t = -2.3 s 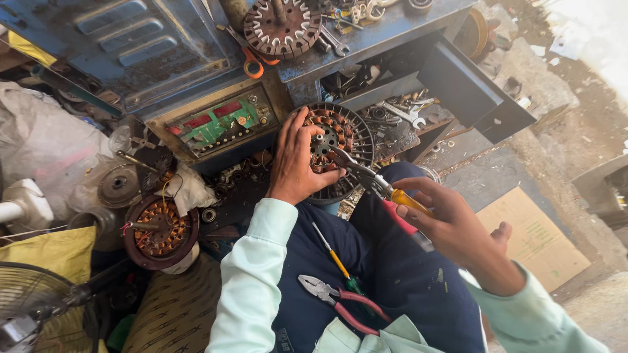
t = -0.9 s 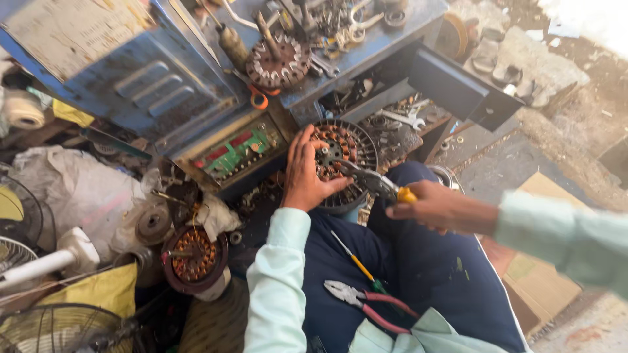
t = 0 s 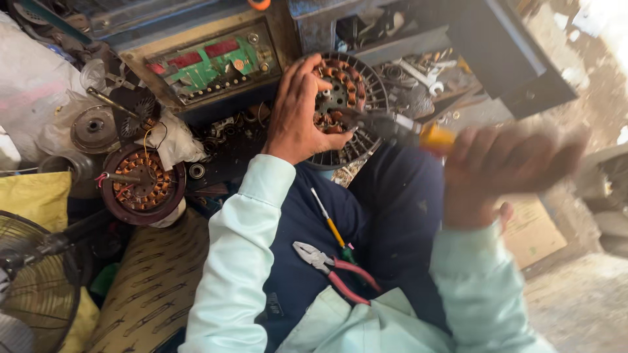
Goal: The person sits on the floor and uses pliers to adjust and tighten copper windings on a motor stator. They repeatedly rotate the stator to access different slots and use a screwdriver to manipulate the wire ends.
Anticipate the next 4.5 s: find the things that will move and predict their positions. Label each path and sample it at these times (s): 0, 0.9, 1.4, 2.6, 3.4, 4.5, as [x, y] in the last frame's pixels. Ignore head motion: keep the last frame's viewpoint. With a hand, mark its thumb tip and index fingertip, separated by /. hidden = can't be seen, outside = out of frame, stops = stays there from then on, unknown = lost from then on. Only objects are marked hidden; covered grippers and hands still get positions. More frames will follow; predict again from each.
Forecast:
locking pliers with yellow and red handles: [417, 134] [385, 164] [364, 61] [331, 255] [333, 273] [412, 156]
left hand: [348, 131]/[324, 87] [346, 122]/[325, 76] [345, 132]/[324, 81] [337, 104]/[334, 93] [322, 96]/[324, 82] [356, 126]/[326, 77]
right hand: [583, 146]/[525, 169] [444, 229]/[429, 228] outside [372, 222]/[372, 239] [352, 287]/[366, 271] [422, 187]/[432, 156]

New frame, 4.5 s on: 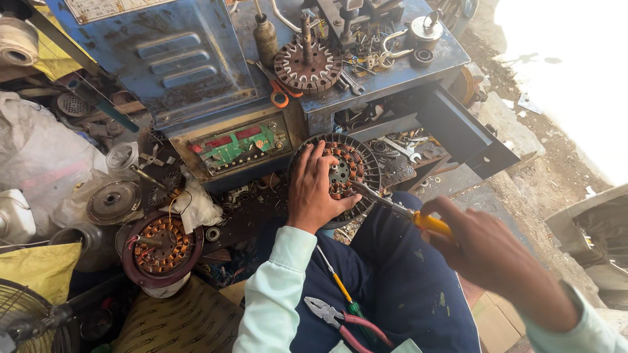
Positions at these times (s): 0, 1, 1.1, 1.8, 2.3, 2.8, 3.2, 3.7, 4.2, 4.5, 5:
locking pliers with yellow and red handles: [408, 215] [404, 216] [404, 213] [403, 211] [409, 190] [399, 218] [391, 215] [401, 219] [402, 215] [400, 215] [397, 209]
left hand: [359, 196]/[334, 161] [348, 201]/[333, 166] [347, 201]/[332, 165] [343, 203]/[330, 169] [345, 205]/[333, 170] [347, 203]/[333, 170] [343, 201]/[330, 169] [346, 198]/[332, 167] [346, 194]/[332, 162] [343, 194]/[330, 158] [348, 192]/[336, 157]
right hand: [420, 239]/[423, 213] [421, 227]/[425, 218] [427, 228]/[427, 215] [424, 214]/[429, 210] [436, 183]/[435, 177] [425, 227]/[426, 220] [396, 236]/[406, 246] [392, 240]/[416, 249] [394, 235]/[404, 237] [409, 233]/[414, 231] [404, 230]/[405, 213]

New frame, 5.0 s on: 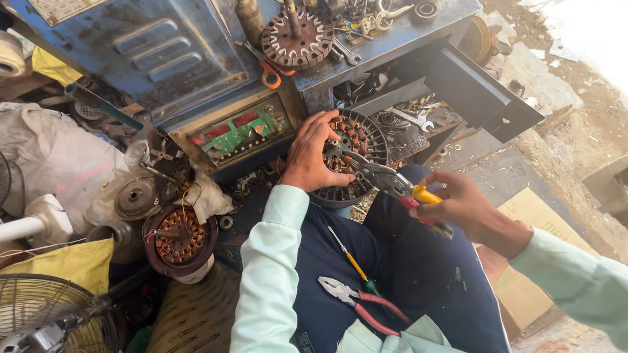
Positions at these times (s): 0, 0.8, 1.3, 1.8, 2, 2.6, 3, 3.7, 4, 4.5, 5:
locking pliers with yellow and red handles: [403, 190] [404, 184] [403, 184] [375, 215] [380, 214] [388, 187] [410, 131] [394, 202] [385, 204] [400, 197] [385, 212]
left hand: [349, 175]/[333, 139] [349, 176]/[333, 139] [349, 177]/[332, 140] [341, 182]/[343, 135] [348, 180]/[344, 134] [359, 175]/[334, 137] [363, 177]/[339, 137] [354, 172]/[339, 135] [359, 174]/[337, 138] [352, 181]/[346, 139] [349, 184]/[342, 141]
right hand: [411, 212]/[413, 193] [393, 203]/[421, 212] [420, 208]/[414, 183] [400, 246]/[403, 232] [384, 262]/[400, 236] [417, 238]/[419, 205] [470, 104]/[451, 104] [408, 225]/[404, 204] [402, 230]/[399, 206] [426, 212]/[420, 193] [376, 223]/[387, 242]

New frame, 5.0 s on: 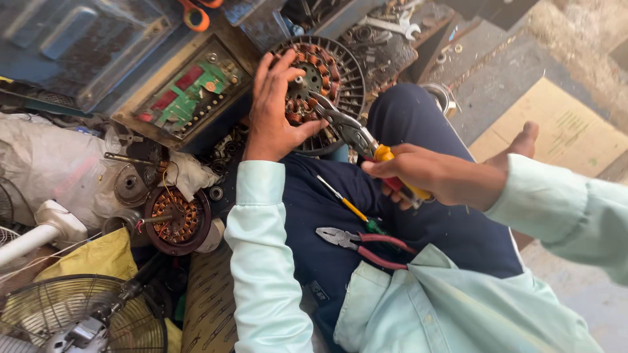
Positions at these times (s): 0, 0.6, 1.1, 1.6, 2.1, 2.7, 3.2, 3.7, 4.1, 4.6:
locking pliers with yellow and red handles: [371, 149] [366, 137] [361, 124] [362, 131] [342, 38] [344, 158] [335, 128] [333, 121] [346, 158] [374, 68]
copper-wound motor stator with grey hub: [305, 80] [292, 86] [293, 90] [294, 83] [296, 93] [302, 90] [307, 95] [301, 93] [307, 98] [307, 108]
left hand: [325, 125]/[302, 75] [316, 120]/[285, 75] [299, 76]/[287, 57] [300, 74]/[295, 51] [284, 84]/[297, 75] [297, 67]/[302, 79] [297, 75]/[304, 84] [284, 65]/[301, 78] [287, 67]/[304, 81] [284, 74]/[301, 79]
right hand: [362, 164]/[379, 181] [386, 179]/[397, 148] [435, 203]/[417, 195] [436, 190]/[413, 191] outside [394, 234]/[388, 222] [374, 86]/[365, 121] [357, 122]/[360, 131] [387, 209]/[386, 204] outside/[419, 15]

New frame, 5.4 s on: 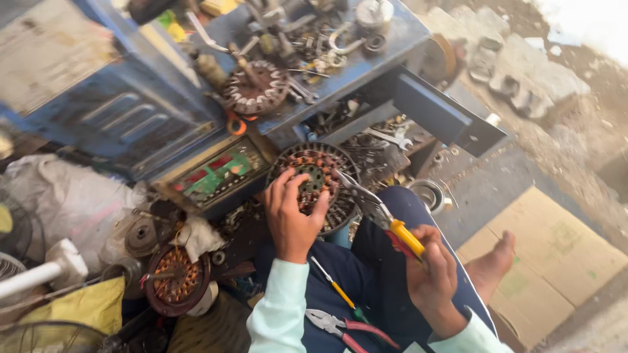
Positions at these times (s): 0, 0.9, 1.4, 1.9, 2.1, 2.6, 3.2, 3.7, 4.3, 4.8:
locking pliers with yellow and red handles: [387, 221] [390, 218] [385, 228] [391, 240] [380, 240] [382, 232] [387, 222] [373, 232] [371, 233] [363, 229]
copper-wound motor stator with grey hub: [310, 179] [312, 180] [310, 188] [306, 190] [305, 192] [302, 198] [305, 190] stops
left hand: [323, 195]/[307, 180] [315, 198]/[310, 180] [334, 209]/[293, 180] [335, 211]/[297, 176] [334, 212]/[296, 176] [317, 188]/[305, 189] [309, 177]/[300, 175] [309, 177]/[304, 169] stops
right hand: [439, 249]/[418, 239] [436, 238]/[418, 230] [403, 262]/[392, 246] [418, 272]/[420, 246] [401, 268]/[398, 235] [400, 237]/[402, 225] [408, 224]/[407, 219] [397, 244]/[395, 228] [388, 244]/[393, 233] [393, 237]/[390, 228]

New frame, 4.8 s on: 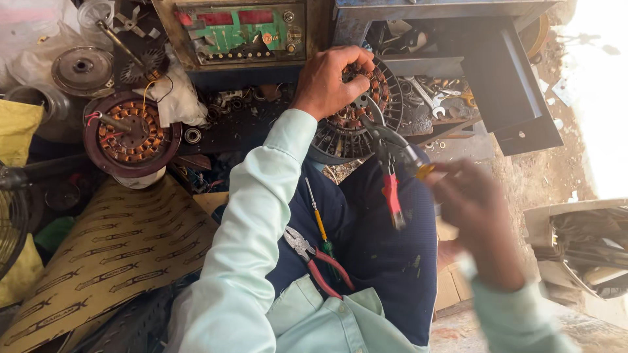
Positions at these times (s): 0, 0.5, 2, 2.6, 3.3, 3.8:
locking pliers with yellow and red handles: [400, 163] [406, 164] [411, 156] [410, 152] [401, 158] [401, 159]
copper-wound motor stator with grey hub: [354, 95] [351, 97] [356, 86] [358, 83] [354, 85] [352, 82]
left hand: [364, 79]/[364, 68] [359, 83]/[364, 72] [365, 64]/[368, 52] [362, 65]/[369, 54] [359, 67]/[362, 60] [363, 61]/[359, 53]
right hand: [433, 183]/[430, 173] [428, 172]/[426, 166] [425, 177]/[422, 170] [417, 163]/[412, 167] [386, 186]/[412, 202] [405, 223]/[430, 201]

